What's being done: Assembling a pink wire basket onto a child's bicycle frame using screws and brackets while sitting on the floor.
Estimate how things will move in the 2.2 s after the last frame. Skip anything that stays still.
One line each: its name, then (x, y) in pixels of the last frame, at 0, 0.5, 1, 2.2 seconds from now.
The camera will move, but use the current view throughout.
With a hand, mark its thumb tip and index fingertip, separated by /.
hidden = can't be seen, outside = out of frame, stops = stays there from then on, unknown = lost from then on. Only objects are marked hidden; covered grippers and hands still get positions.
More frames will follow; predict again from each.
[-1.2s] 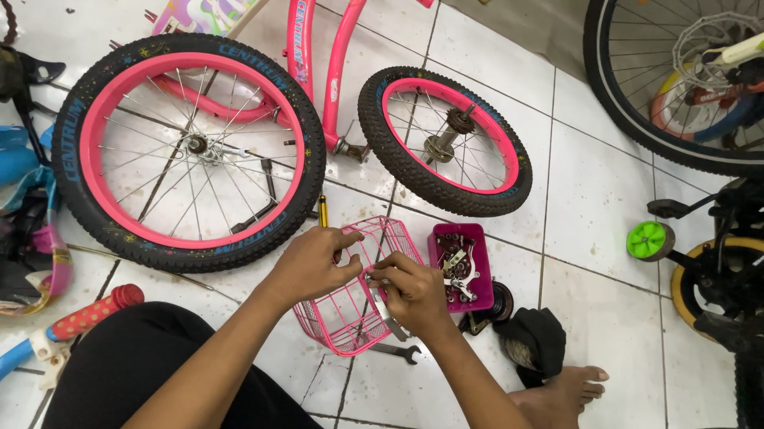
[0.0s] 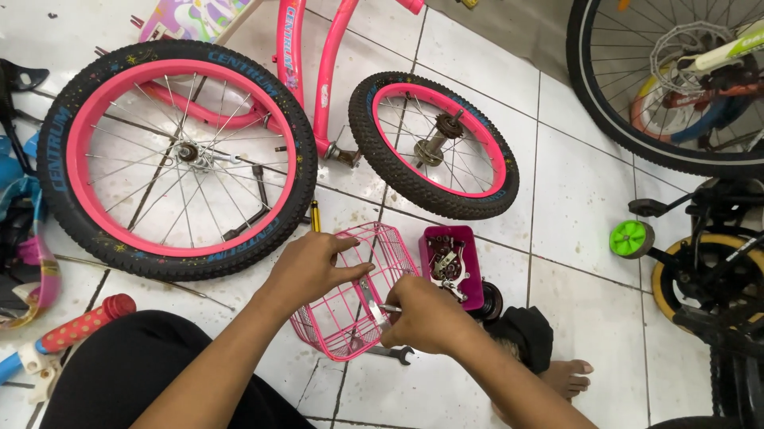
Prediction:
flat metal bracket: (372, 302) (378, 299) (377, 301) (389, 317)
right hand: (392, 343)/(398, 327) (397, 330)/(401, 327) (390, 332)/(398, 327) (370, 300)/(372, 289)

